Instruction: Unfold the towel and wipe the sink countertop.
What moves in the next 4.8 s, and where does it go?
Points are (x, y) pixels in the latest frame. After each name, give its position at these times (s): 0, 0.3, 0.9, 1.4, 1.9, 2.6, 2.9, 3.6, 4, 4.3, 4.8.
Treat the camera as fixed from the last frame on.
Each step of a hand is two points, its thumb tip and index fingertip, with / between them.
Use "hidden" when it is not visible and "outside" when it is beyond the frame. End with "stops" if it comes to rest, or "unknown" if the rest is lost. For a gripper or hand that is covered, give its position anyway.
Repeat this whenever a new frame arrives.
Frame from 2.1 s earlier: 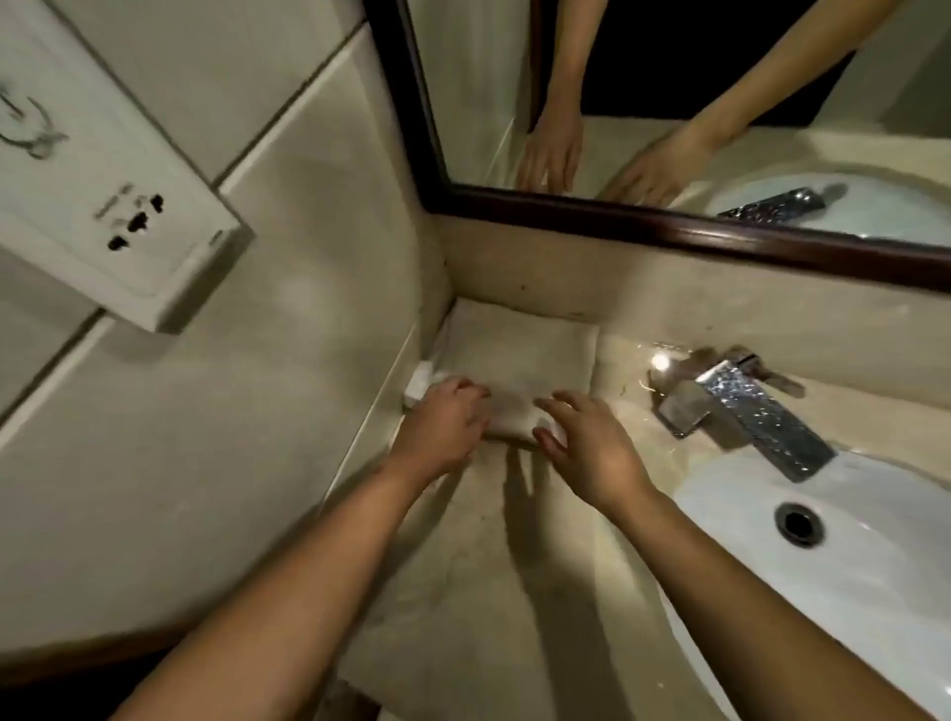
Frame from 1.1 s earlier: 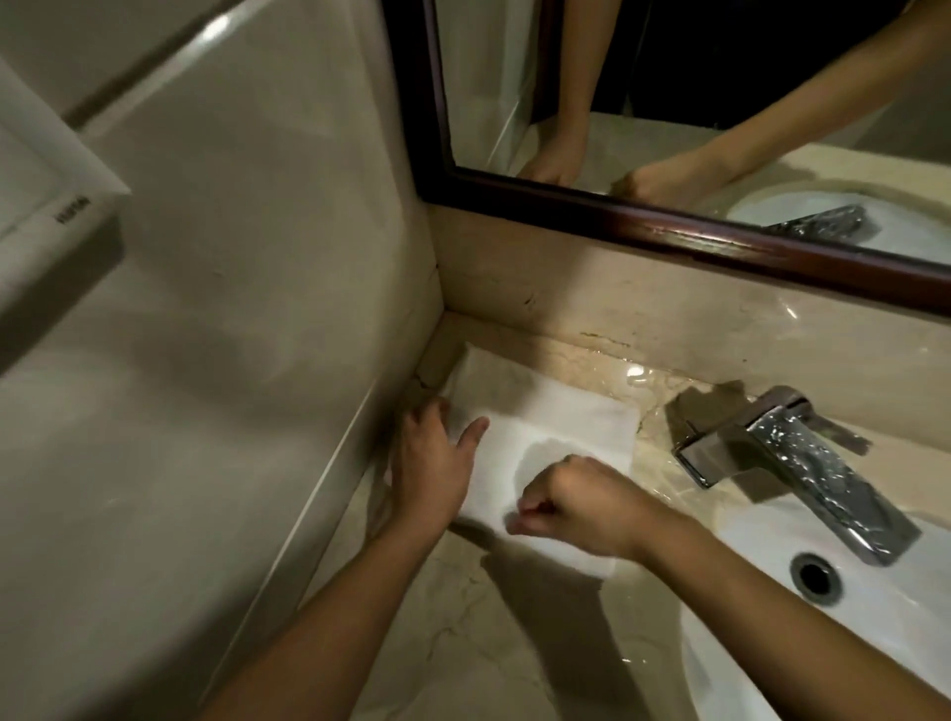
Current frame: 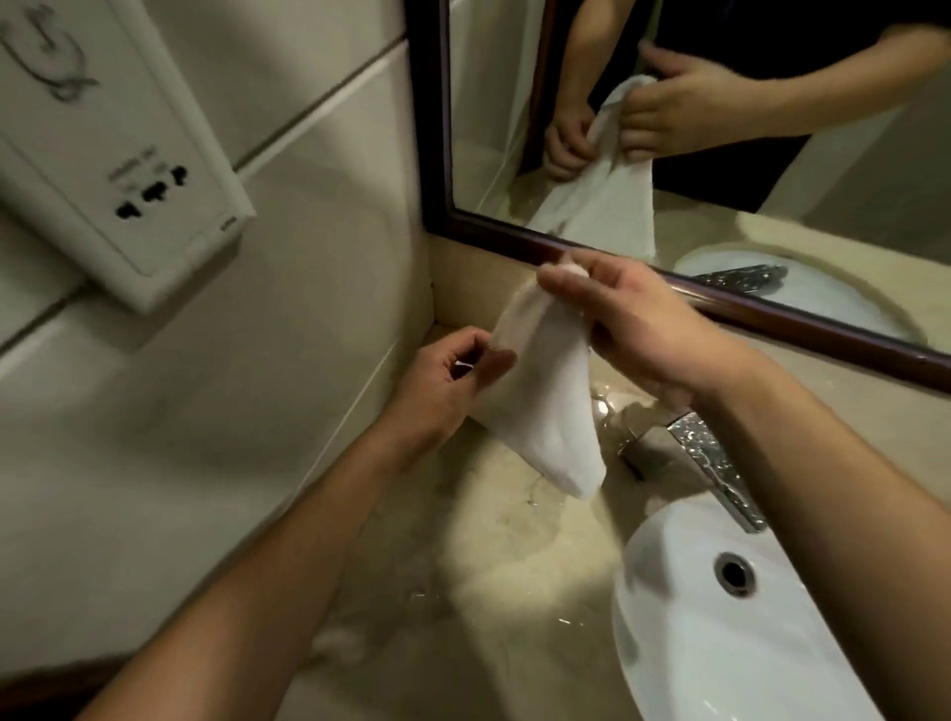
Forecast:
white hand towel: (542, 387) (612, 261) (632, 407) (519, 479) (512, 468) (453, 498) (447, 490) (465, 309) (477, 364) (390, 406) (374, 463)
left hand: (518, 348)/(514, 362) (581, 356)/(545, 263) (539, 478)/(516, 418) (483, 537)/(435, 448) (416, 504)/(430, 474) (384, 584)/(376, 534) (392, 559)/(370, 531) (536, 482)/(431, 386) (408, 526)/(375, 457) (324, 600)/(323, 509) (355, 589)/(349, 534)
right hand: (533, 277)/(545, 294) outside/(643, 12) (689, 220)/(711, 240) (583, 459)/(586, 399) (573, 422)/(584, 401) (529, 443)/(531, 425) (481, 414)/(499, 417) (480, 161)/(473, 196) (574, 129)/(582, 171) (468, 271)/(461, 273) (396, 380)/(427, 338)

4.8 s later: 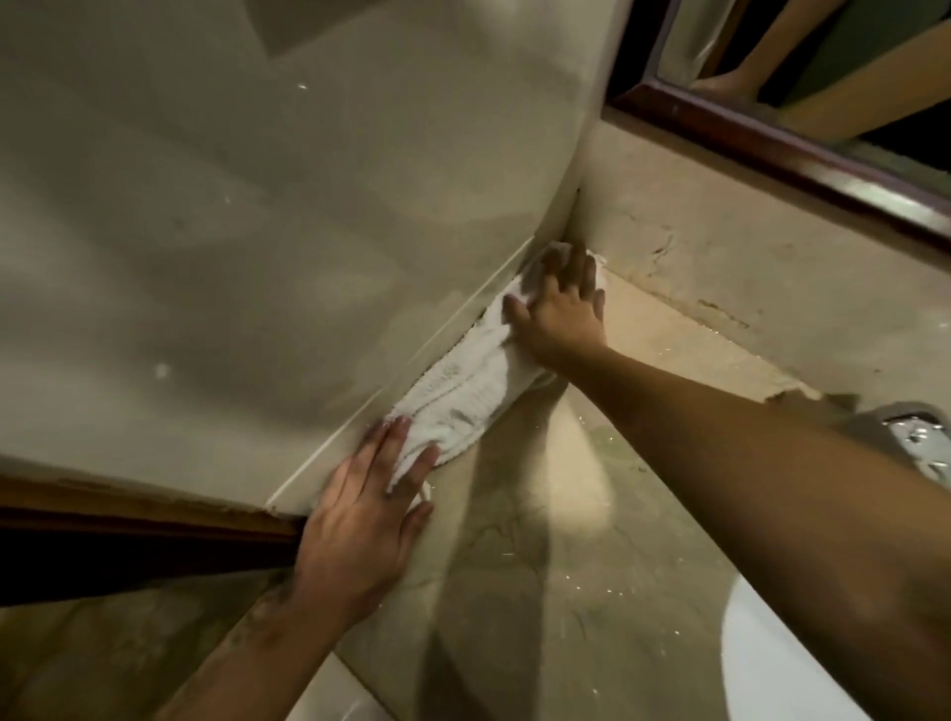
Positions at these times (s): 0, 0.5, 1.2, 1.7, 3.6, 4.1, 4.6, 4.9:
white hand towel: (468, 379) (467, 394) (511, 497) (512, 524) (643, 624) outside outside outside
left hand: (427, 505)/(430, 445) (395, 519)/(421, 463) (470, 649)/(470, 580) (472, 653)/(476, 612) (732, 596)/(636, 468) (662, 646)/(690, 584) outside outside
right hand: (512, 293)/(554, 255) (518, 322)/(544, 276) (548, 401)/(549, 363) (524, 433)/(540, 381) unknown

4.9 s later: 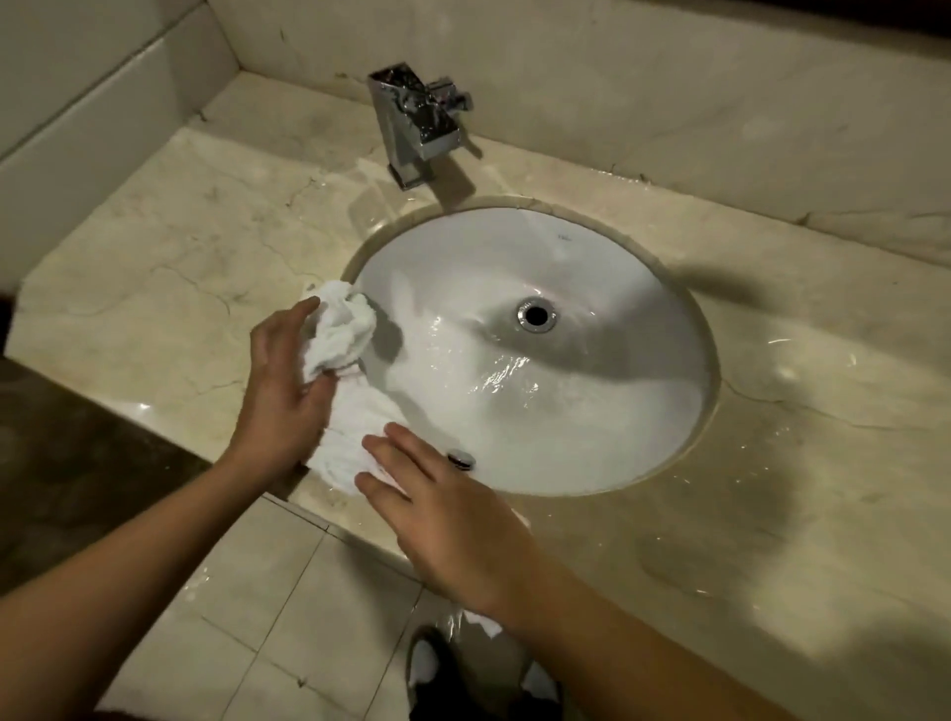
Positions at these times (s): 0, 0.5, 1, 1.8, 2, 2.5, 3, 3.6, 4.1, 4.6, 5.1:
white hand towel: (357, 421) (352, 439) (495, 560) (803, 675) (843, 701) (842, 697) (869, 637) (868, 509) (744, 446) (877, 488) (943, 528)
left hand: (325, 367)/(313, 302) (358, 349)/(365, 317) (442, 466)/(443, 436) (744, 595)/(699, 538) (721, 601)/(680, 528) (754, 595)/(710, 529) (780, 576)/(734, 522) (795, 534)/(741, 487) (727, 507)/(675, 477) (818, 499)/(754, 461) (884, 484)/(827, 448)
right hand: (410, 509)/(371, 473) (402, 544)/(367, 490) (600, 643)/(537, 604) outside outside outside outside (902, 386)/(906, 341) (712, 338)/(684, 309) outside outside

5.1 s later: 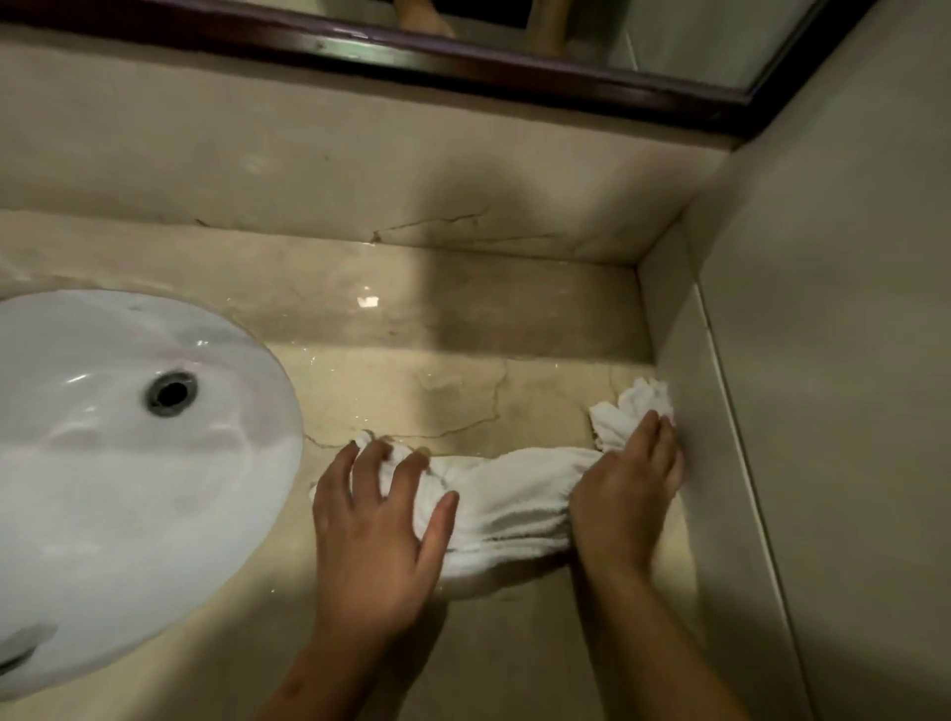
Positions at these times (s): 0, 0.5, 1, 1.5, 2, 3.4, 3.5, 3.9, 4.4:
white hand towel: (513, 505) (522, 397) (508, 386) (431, 397) (357, 412) (620, 598) (605, 602) (459, 612) (222, 628)
left hand: (441, 496)/(418, 466) (465, 387)/(443, 374) (449, 382)/(426, 366) (379, 424)/(359, 411) (356, 466)/(336, 460) outside/(610, 676) outside/(594, 696) outside/(424, 688) outside/(147, 698)
right hand: (619, 459)/(655, 417) (597, 324)/(621, 293) (561, 297)/(574, 274) (421, 297)/(422, 257) (315, 312)/(295, 277) (624, 463)/(630, 423) (614, 463)/(614, 427) (447, 456)/(461, 438) (270, 433)/(284, 410)

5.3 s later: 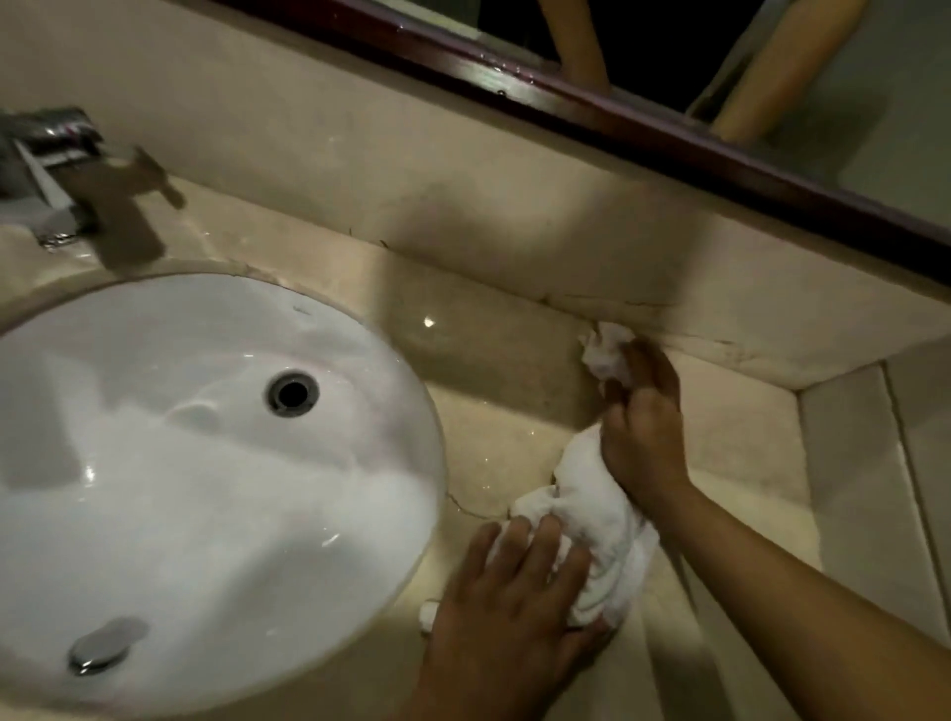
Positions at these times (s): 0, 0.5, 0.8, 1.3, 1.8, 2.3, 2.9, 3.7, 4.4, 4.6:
white hand towel: (602, 505) (530, 424) (476, 420) (475, 406) (546, 339) (477, 299) (307, 230) (299, 283) (329, 240) (276, 223)
left hand: (601, 614)/(572, 557) (585, 522)/(549, 467) (554, 511)/(505, 469) (435, 373)/(412, 292) (489, 313)/(484, 273) (370, 253)/(397, 238) (218, 195)/(211, 168) (244, 244)/(217, 236) (280, 205)/(258, 193) (219, 185)/(202, 169)
right hand: (617, 388)/(629, 346) (473, 318)/(462, 292) (381, 327)/(354, 302) (461, 455)/(515, 383) (569, 383)/(580, 343) (508, 333)/(515, 303) (356, 256)/(354, 221) (330, 286)/(344, 273) (362, 259)/(368, 232) (309, 243)/(317, 223)

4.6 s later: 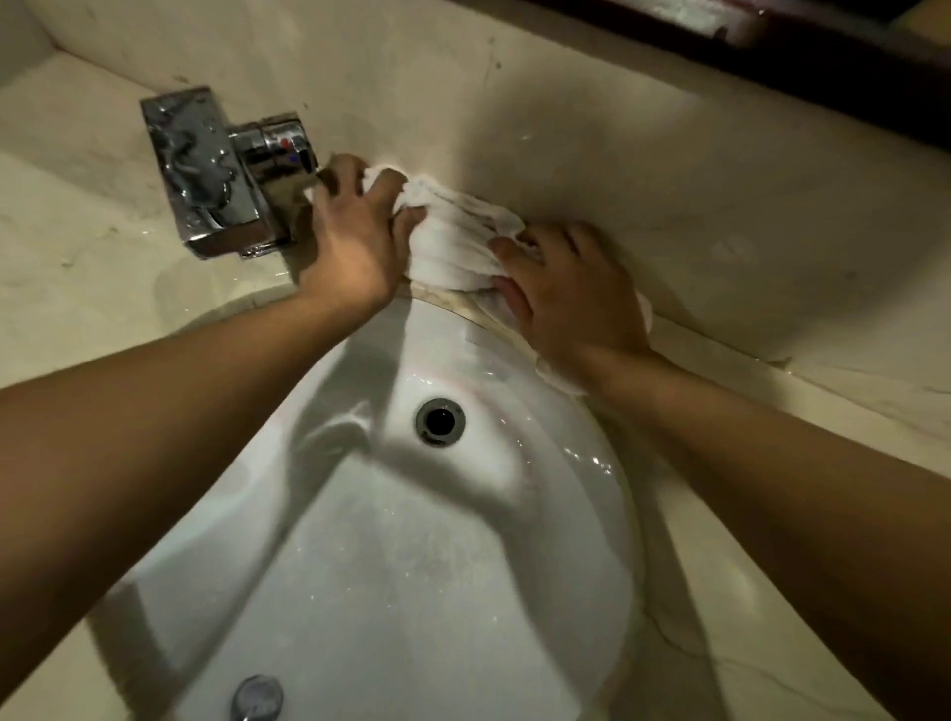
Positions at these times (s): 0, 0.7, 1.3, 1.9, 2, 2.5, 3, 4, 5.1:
white hand towel: (464, 245) (801, 455) outside (848, 640) (755, 660) outside outside outside outside
left hand: (411, 200)/(394, 181) (746, 353)/(715, 315) outside outside outside outside outside outside outside
right hand: (503, 275)/(508, 248) (870, 496)/(849, 448) outside/(922, 434) (793, 496)/(788, 429) (714, 510)/(712, 443) outside outside (645, 580)/(631, 517) outside

